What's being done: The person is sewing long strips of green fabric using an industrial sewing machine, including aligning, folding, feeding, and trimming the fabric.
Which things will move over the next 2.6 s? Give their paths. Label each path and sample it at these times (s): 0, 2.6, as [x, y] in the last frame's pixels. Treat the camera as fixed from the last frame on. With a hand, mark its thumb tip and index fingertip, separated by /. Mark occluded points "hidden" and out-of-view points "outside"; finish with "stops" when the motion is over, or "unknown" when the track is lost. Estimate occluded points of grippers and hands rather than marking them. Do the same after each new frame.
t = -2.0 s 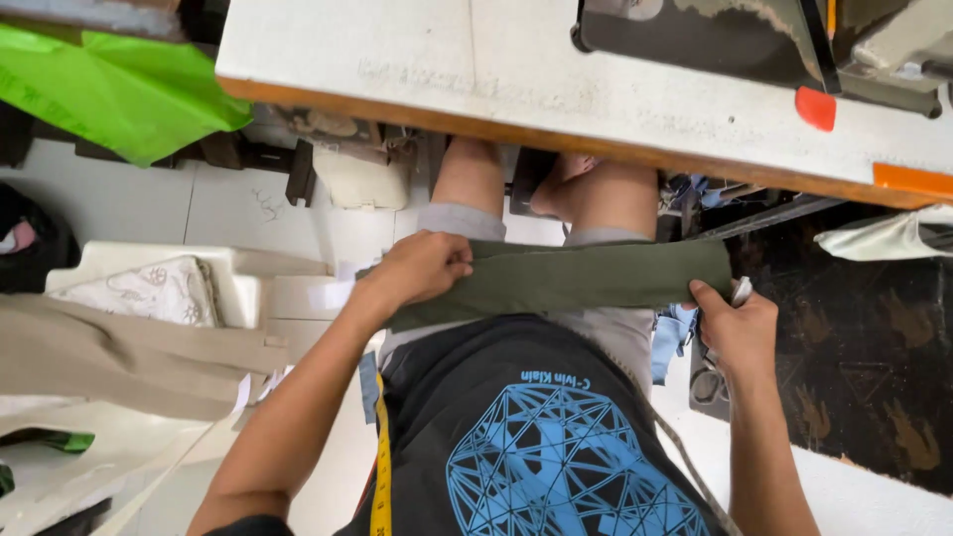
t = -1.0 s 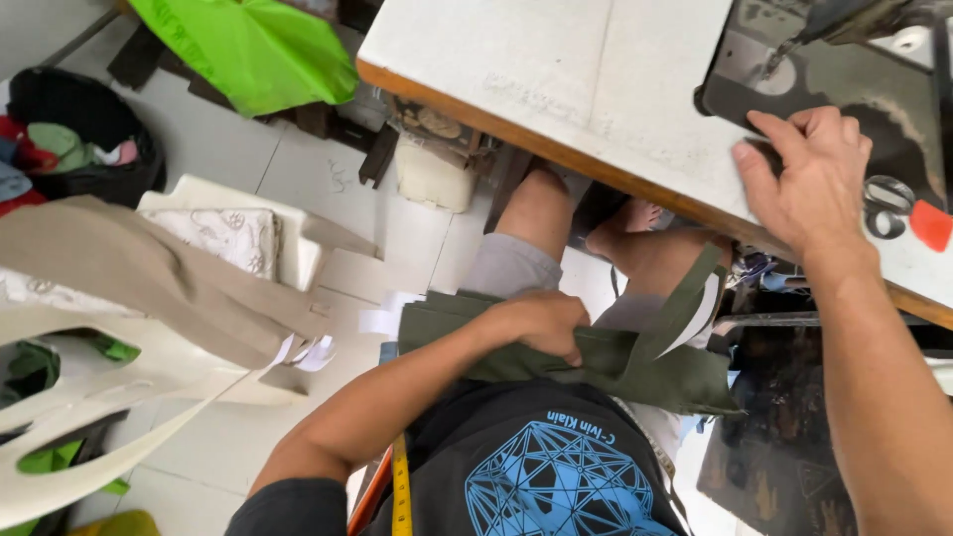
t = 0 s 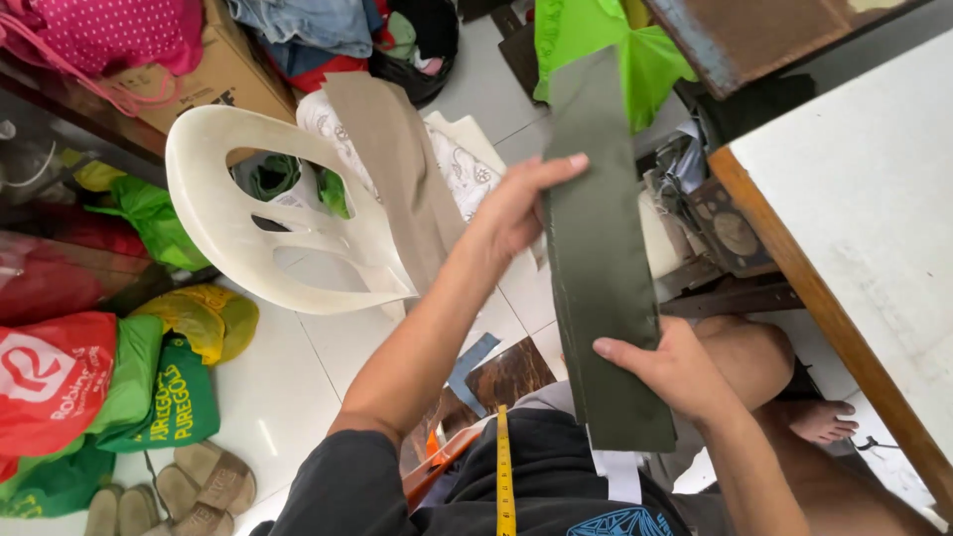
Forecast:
left hand: [592, 160]/[582, 150] [638, 332]/[649, 308]
right hand: [593, 344]/[594, 331] outside

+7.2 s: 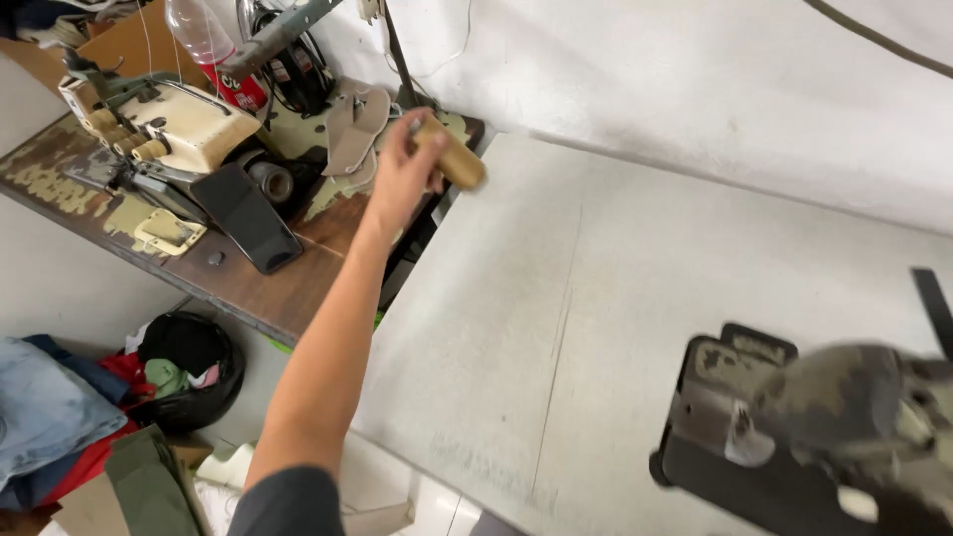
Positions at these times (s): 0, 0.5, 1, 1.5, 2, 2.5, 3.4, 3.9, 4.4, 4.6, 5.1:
tan thread spool: [450, 155] outside outside outside outside outside outside stops
left hand: [443, 140]/[440, 119] outside outside outside outside outside unknown

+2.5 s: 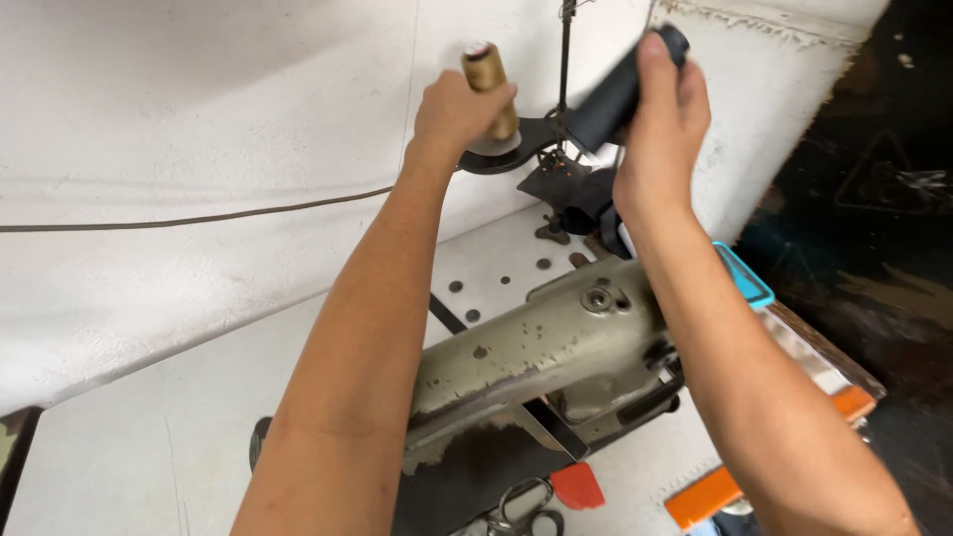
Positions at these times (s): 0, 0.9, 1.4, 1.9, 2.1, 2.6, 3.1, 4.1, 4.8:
dark thread spool: [625, 89] [737, 197] hidden hidden hidden hidden hidden hidden hidden
left hand: [515, 91]/[481, 99] [496, 119]/[523, 156] [422, 111]/[435, 140] outside outside [383, 74]/[362, 97] [322, 51]/[337, 35] outside outside
right hand: [653, 44]/[651, 58] [734, 164]/[744, 168] unknown

